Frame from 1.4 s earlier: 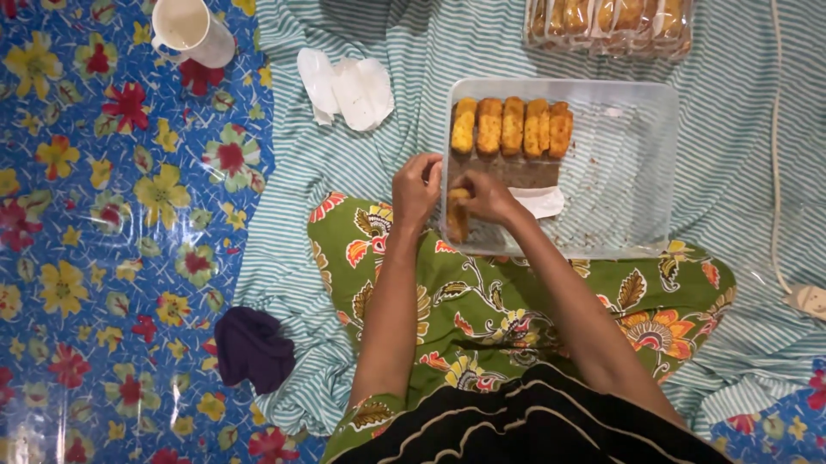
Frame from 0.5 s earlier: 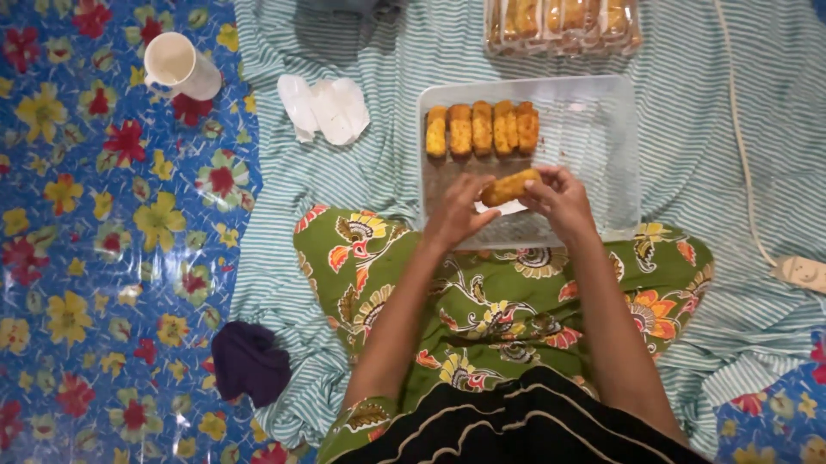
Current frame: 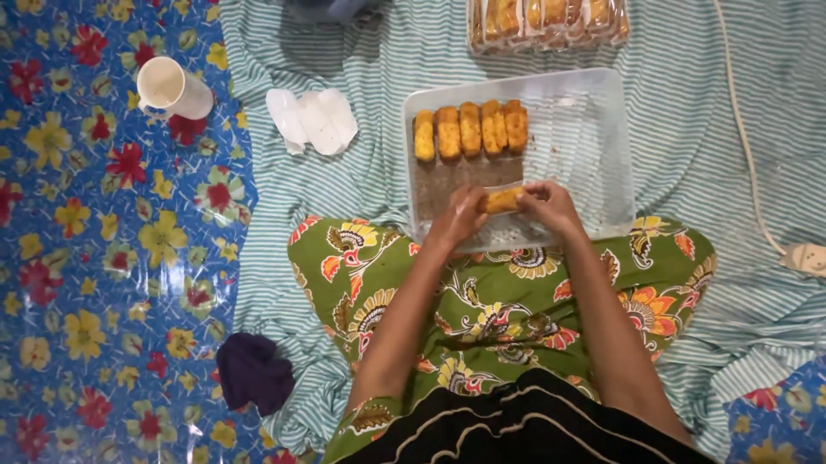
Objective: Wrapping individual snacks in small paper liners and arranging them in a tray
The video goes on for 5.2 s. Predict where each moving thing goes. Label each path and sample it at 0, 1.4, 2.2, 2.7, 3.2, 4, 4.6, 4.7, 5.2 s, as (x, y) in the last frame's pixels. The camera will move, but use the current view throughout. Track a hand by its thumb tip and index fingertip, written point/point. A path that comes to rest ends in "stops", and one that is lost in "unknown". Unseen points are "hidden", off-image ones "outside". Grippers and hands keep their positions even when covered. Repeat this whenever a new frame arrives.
clear plastic bag: hidden hidden hidden hidden hidden (625, 169) (509, 195) (504, 194) (531, 188)
left hand: (487, 217)/(487, 194) (480, 210)/(475, 192) (482, 200)/(481, 186) (480, 202)/(478, 194) (488, 203)/(487, 201) (498, 211)/(493, 197) (492, 193)/(491, 197) (490, 190)/(488, 207) (497, 197)/(492, 210)
right hand: (520, 195)/(529, 187) (541, 190)/(547, 171) (548, 205)/(553, 203) (651, 212)/(675, 192) (717, 270)/(758, 268) (622, 174)/(629, 184) (521, 174)/(523, 175) (522, 177)/(522, 177) (539, 187)/(555, 172)

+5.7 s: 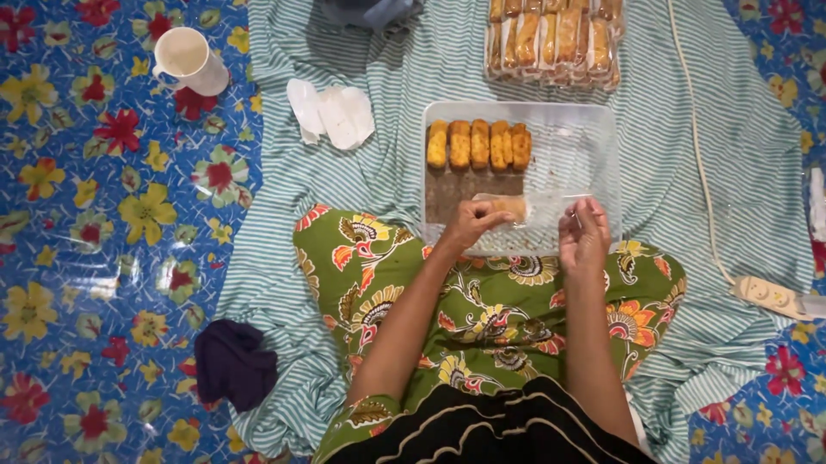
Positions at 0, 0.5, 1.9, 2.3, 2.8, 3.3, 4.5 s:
left hand: (510, 218)/(491, 230) (507, 213)/(490, 226) (509, 205)/(504, 203) (508, 207)/(505, 199) (509, 223)/(502, 210) (516, 225)/(511, 185) (507, 222)/(508, 216)
right hand: (582, 203)/(589, 203) (599, 208)/(584, 204) (516, 205)/(522, 207) (516, 203)/(517, 214) (546, 198)/(539, 180) (540, 199)/(527, 187) (556, 205)/(554, 196)

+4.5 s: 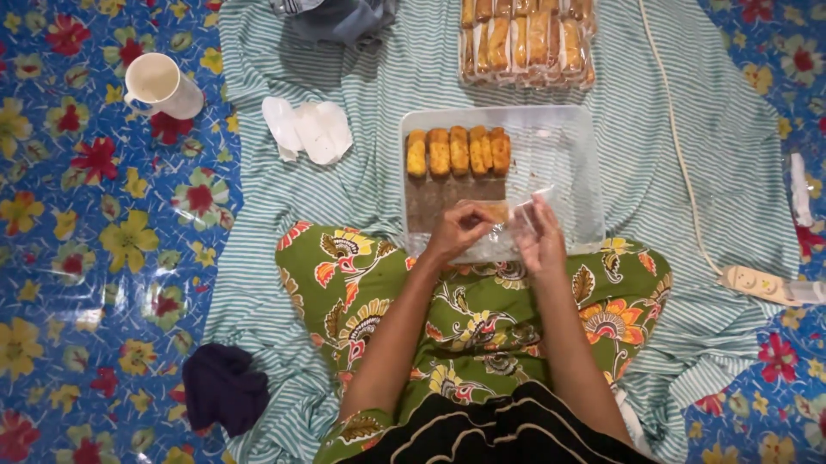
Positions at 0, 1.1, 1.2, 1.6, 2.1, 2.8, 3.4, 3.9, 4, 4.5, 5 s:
clear plastic bag: (524, 217) (522, 225) (522, 224) (519, 226) (514, 231) (538, 229) (580, 210) (585, 213) (585, 213) (580, 210) (587, 212)
left hand: (491, 229)/(491, 222) (495, 234)/(496, 227) (495, 233)/(497, 226) (495, 234)/(496, 228) (492, 233)/(494, 224) (506, 243)/(498, 212) (491, 221)/(487, 187) (482, 229)/(489, 198) (483, 228)/(489, 199) (484, 227)/(487, 207) (485, 228)/(486, 209)
right hand: (539, 208)/(536, 198) (552, 199)/(558, 195) (556, 196)/(563, 193) (545, 195)/(563, 186) (576, 198)/(567, 193) (533, 208)/(527, 197) (580, 199)/(573, 188) (574, 198)/(566, 187) (574, 198)/(566, 187) (576, 198)/(568, 188) (582, 199)/(572, 189)

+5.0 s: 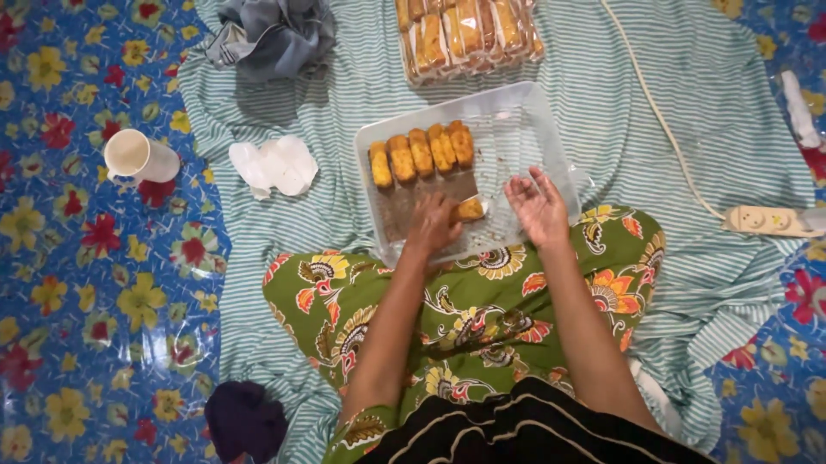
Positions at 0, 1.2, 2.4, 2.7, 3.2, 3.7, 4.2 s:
white paper liner: (469, 211) (475, 216) (477, 202) (474, 200) (473, 199) (473, 200) (458, 188)
clear plastic bag: (552, 188) (536, 176) (501, 171) (496, 164) (496, 169) (490, 167) (475, 149)
right hand: (544, 176)/(533, 168) (536, 166)/(520, 162) (512, 171)/(486, 175) (507, 172)/(492, 174) (476, 193)/(475, 185) (461, 204)/(462, 201) (586, 174)/(583, 169)

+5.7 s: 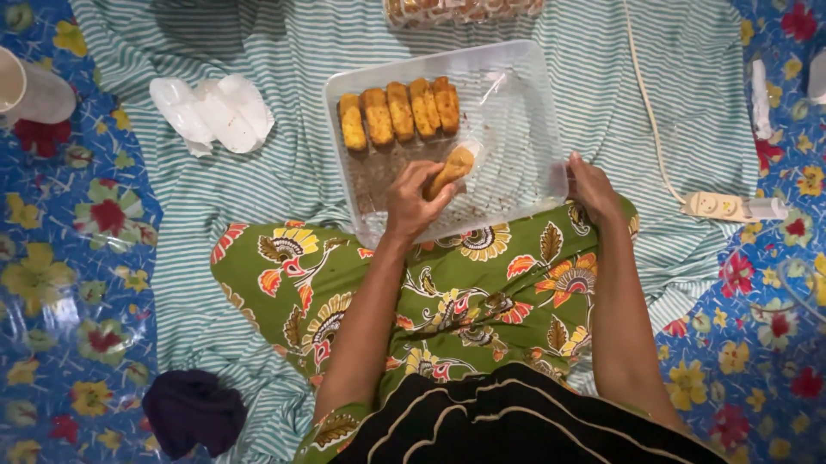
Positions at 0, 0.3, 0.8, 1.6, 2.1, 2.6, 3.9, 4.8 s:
golden fried snack: (450, 170) (453, 180) (462, 190) (460, 186) (480, 180) (483, 171) (487, 178) (475, 155)
white paper liner: (461, 159) (461, 171) (470, 183) (472, 171) (486, 169) (483, 166) (479, 172) (469, 152)
clear plastic bag: (479, 119) (488, 133) (513, 153) (509, 148) (514, 138) (506, 137) (512, 136) (479, 151)
left hand: (451, 186)/(442, 166) (454, 192)/(447, 172) (460, 203)/(457, 183) (465, 200)/(458, 175) (465, 201)/(465, 180) (465, 199)/(463, 187) (468, 217)/(466, 208) (458, 190)/(447, 178)
right hand: (571, 150)/(558, 166) (586, 159)/(592, 146) (496, 166)/(482, 150) (468, 165)/(475, 150) (490, 157)/(491, 142) (471, 169)/(475, 150) (510, 148)/(483, 130) (461, 165)/(457, 146)

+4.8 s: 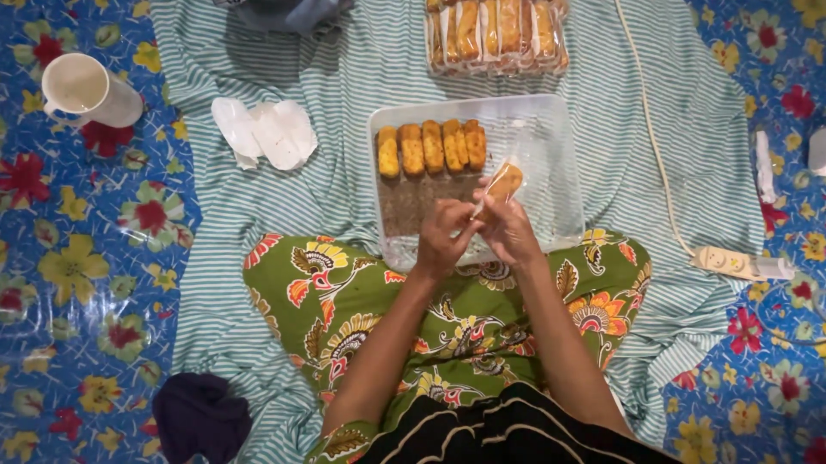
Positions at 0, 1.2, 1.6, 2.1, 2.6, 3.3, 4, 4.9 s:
golden fried snack: (499, 189) (510, 210) (513, 211) (510, 210) (506, 207) (503, 206) (571, 219) (657, 277)
white paper liner: (494, 187) (502, 205) (505, 205) (506, 205) (500, 203) (500, 202) (568, 214) (653, 268)
clear plastic bag: (503, 187) (518, 197) (520, 197) (513, 204) (502, 212) (496, 218) (550, 236) (621, 295)
translucent plastic tray: (475, 182) (475, 182) (475, 182) (475, 182) (475, 182) (475, 182) (475, 182) (481, 164)
left hand: (481, 220)/(472, 208) (492, 245)/(490, 231) (489, 242)/(489, 233) (490, 240)/(488, 222) (483, 231)/(478, 214) (475, 230)/(466, 215) (487, 263)/(486, 239) (466, 236)/(474, 225)
right hand: (486, 198)/(482, 181) (544, 183)/(516, 169) (546, 188)/(526, 167) (530, 186)/(523, 169) (496, 202)/(502, 182) (475, 217)/(484, 207) (552, 228)/(549, 221) (637, 284)/(641, 271)

